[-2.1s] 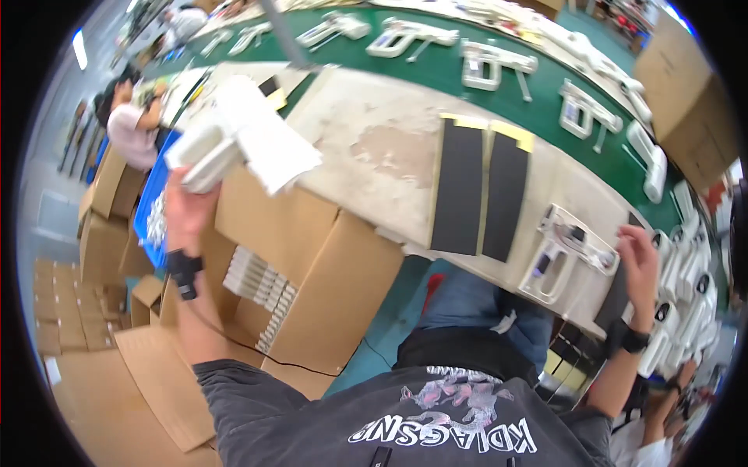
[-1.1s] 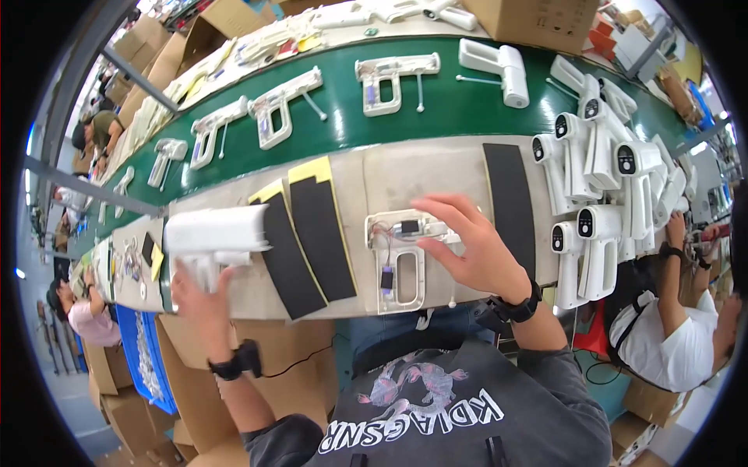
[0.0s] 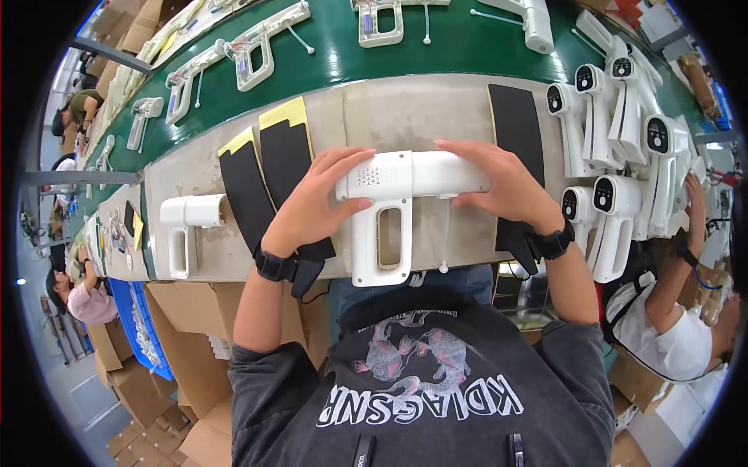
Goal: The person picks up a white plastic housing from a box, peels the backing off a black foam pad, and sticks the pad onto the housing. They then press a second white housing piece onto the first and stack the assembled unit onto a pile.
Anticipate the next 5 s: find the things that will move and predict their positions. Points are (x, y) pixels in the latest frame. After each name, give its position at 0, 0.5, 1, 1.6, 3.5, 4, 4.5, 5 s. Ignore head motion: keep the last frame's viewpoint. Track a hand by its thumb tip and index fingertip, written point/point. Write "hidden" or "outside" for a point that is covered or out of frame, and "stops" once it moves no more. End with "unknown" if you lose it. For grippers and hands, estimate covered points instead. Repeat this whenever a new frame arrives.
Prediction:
white plastic housing cover: (397, 187) (396, 176) (393, 176) (404, 173) (473, 4) stops
black foam sheet with yellow backing: (245, 193) (245, 193) (245, 193) (245, 193) (245, 193) (271, 247) (370, 271) (385, 302)
left hand: (368, 203)/(374, 154) (366, 206)/(373, 156) (370, 201)/(369, 155) (370, 183)/(380, 125) (333, 200)/(281, 177) (288, 273)/(265, 228) (379, 291)/(369, 246) (375, 320)/(381, 273)
right hand: (460, 204)/(439, 143) (463, 204)/(439, 149) (454, 185)/(438, 145) (457, 184)/(454, 150) (515, 169)/(503, 162) (399, 246)/(389, 210) (397, 247)/(384, 209) (406, 215)/(393, 201)

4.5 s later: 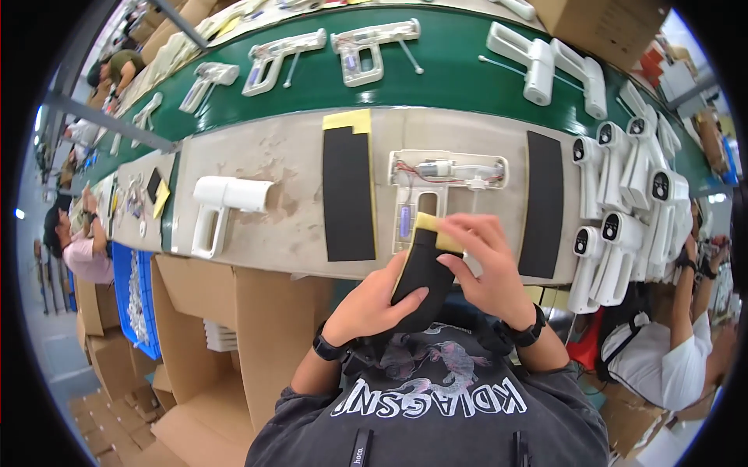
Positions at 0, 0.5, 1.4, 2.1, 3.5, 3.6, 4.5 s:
white plastic housing cover: (224, 201) (224, 201) (224, 201) (224, 201) (424, 172) (430, 171) (442, 175)
black foam sheet with yellow backing: (421, 271) (423, 305) (404, 272) (287, 231) (296, 169) stops
small black foam pad: hidden (449, 210) (437, 165) (437, 165) hidden hidden hidden
small black foam pad: hidden hidden (428, 250) (412, 214) hidden hidden hidden
left hand: (423, 292)/(419, 251) (414, 319)/(424, 277) (400, 285)/(401, 249) (269, 232)/(264, 202) (420, 224)/(352, 162) (418, 212)/(351, 153) (409, 187)/(406, 142)
right hand: (447, 253)/(447, 216) (454, 229)/(444, 215) (439, 260)/(426, 241) (439, 229)/(404, 221) (495, 203)/(499, 160) (500, 197)/(506, 156) (496, 181)/(491, 153)

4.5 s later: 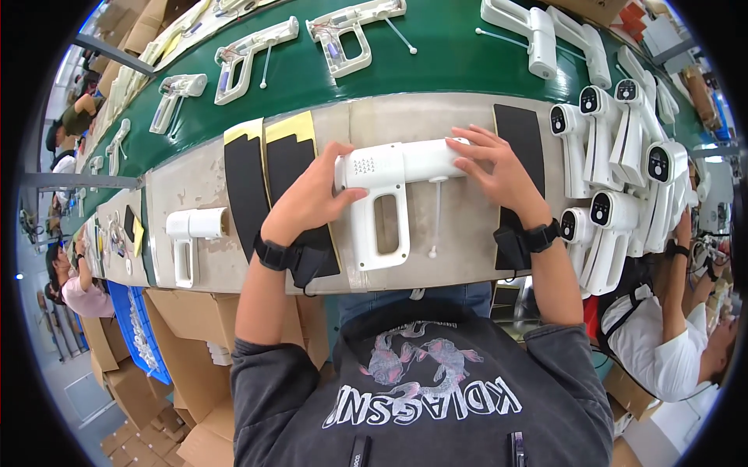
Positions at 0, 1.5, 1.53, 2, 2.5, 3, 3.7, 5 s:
white plastic housing cover: (392, 175) (476, 17) (477, 18) (473, 20) (496, 25) stops
open white housing with motor and wiring: (349, 27) (365, 25) (366, 24) (335, 73) (395, 188) stops
black foam sheet with yellow backing: (292, 163) (292, 163) (292, 163) (292, 163) (292, 163) (317, 173) (378, 274) (383, 266)
left hand: (361, 190)/(351, 141) (362, 58)/(317, 46) (361, 58)/(318, 47) (322, 126)/(297, 98) (381, 238)/(350, 201) (316, 192)/(266, 178) (368, 334)/(355, 276) (370, 318)/(360, 256)
right hand: (460, 168)/(450, 137) (480, 28)/(477, 47) (480, 28)/(476, 48) (477, 44)/(486, 44) (483, 185)/(485, 150) (425, 259)/(413, 223) (367, 277)/(352, 264) (393, 193)/(385, 173)

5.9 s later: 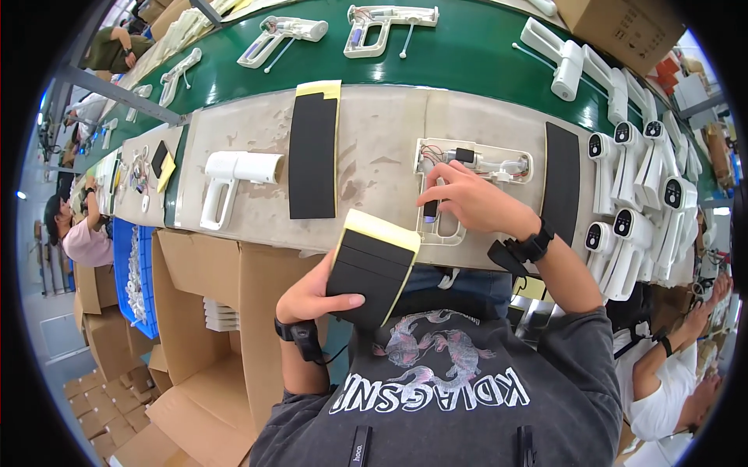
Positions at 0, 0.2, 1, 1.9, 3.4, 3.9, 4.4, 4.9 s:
white plastic housing cover: (235, 174) (235, 174) (235, 174) (235, 174) (468, 161) (464, 162) (469, 161) (474, 158)
black foam sheet with yellow backing: (370, 271) (347, 253) (359, 136) stops
left hand: (359, 303)/(363, 243) (339, 277)/(333, 217) (467, 382)/(495, 375) (505, 448)/(521, 464) (436, 175)/(421, 123) (442, 171)/(445, 131) (444, 177)/(449, 135) (448, 178)/(448, 135)
right hand: (448, 206)/(424, 205) (450, 203)/(420, 203) (509, 229)/(501, 220) (505, 218)/(497, 208) (513, 185)/(513, 139) (505, 184)/(498, 143) (507, 188)/(499, 146) (514, 187)/(504, 142)

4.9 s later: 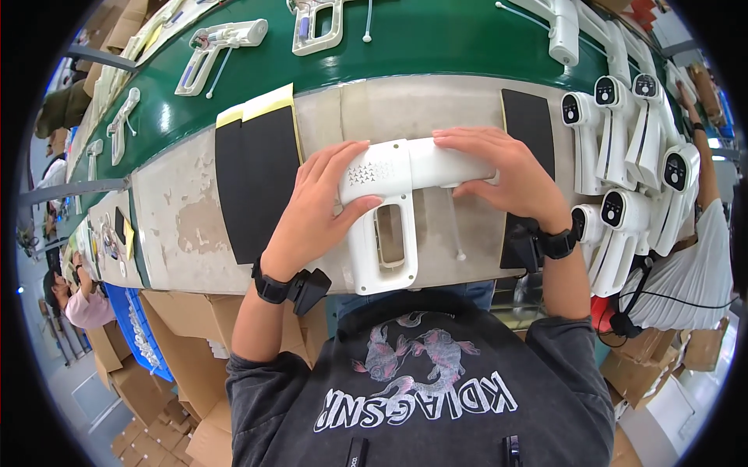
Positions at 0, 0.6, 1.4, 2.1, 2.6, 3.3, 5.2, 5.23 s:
white plastic housing cover: (395, 179) (400, 181) (434, 143) (497, 1) (517, 11) stops
open white housing with motor and wiring: (323, 16) (323, 16) (323, 16) outside (344, 26) (381, 192) stops
black foam sheet with yellow backing: (235, 189) (235, 189) (235, 189) (235, 189) (235, 189) (235, 189) (311, 303) (312, 302)
left hand: (376, 200)/(365, 147) (380, 193)/(373, 148) (386, 116)/(395, 61) (384, 26)/(324, 5) (333, 77)/(282, 50) (348, 234)/(298, 211) (312, 327)/(290, 268) (312, 325)/(291, 266)
right hand: (464, 187)/(439, 138) (457, 190)/(432, 140) (494, 171)/(479, 159) (498, 14)/(491, 30) (513, 124)/(501, 113) (500, 210)/(493, 198) (386, 171)/(375, 151) (386, 171)/(376, 150)

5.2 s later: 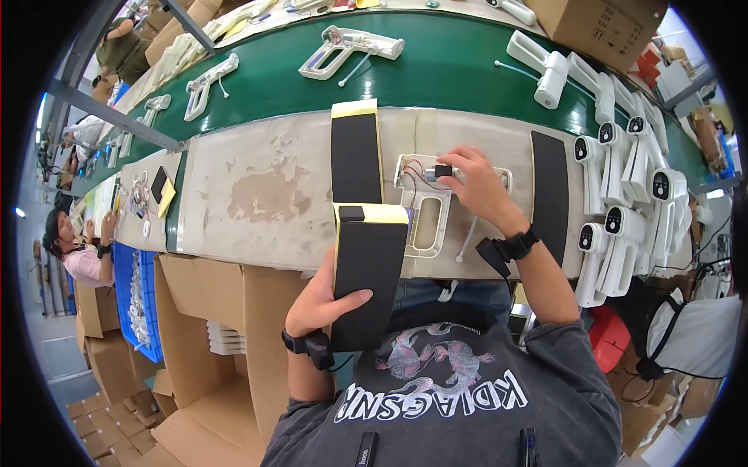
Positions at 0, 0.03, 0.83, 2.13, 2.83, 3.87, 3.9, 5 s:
black foam sheet with yellow backing: (367, 276) (369, 274) (372, 307) (300, 172) stops
small black foam pad: (351, 212) (353, 210) (417, 223) (410, 220) hidden hidden hidden hidden
stack of white plastic housing covers: hidden hidden hidden hidden (226, 336) (225, 335) (224, 337) (227, 377)
left hand: (367, 294)/(359, 238) (369, 292)/(361, 235) (359, 338)/(375, 286) (224, 274)/(215, 263) (228, 336)/(208, 342) (223, 327)/(218, 344) (223, 328)/(218, 345) (213, 384)/(210, 386)
right hand: (447, 179)/(442, 161) (448, 178)/(443, 159) (431, 225)/(415, 214) (437, 238)/(423, 234) (327, 250)/(303, 235) unknown

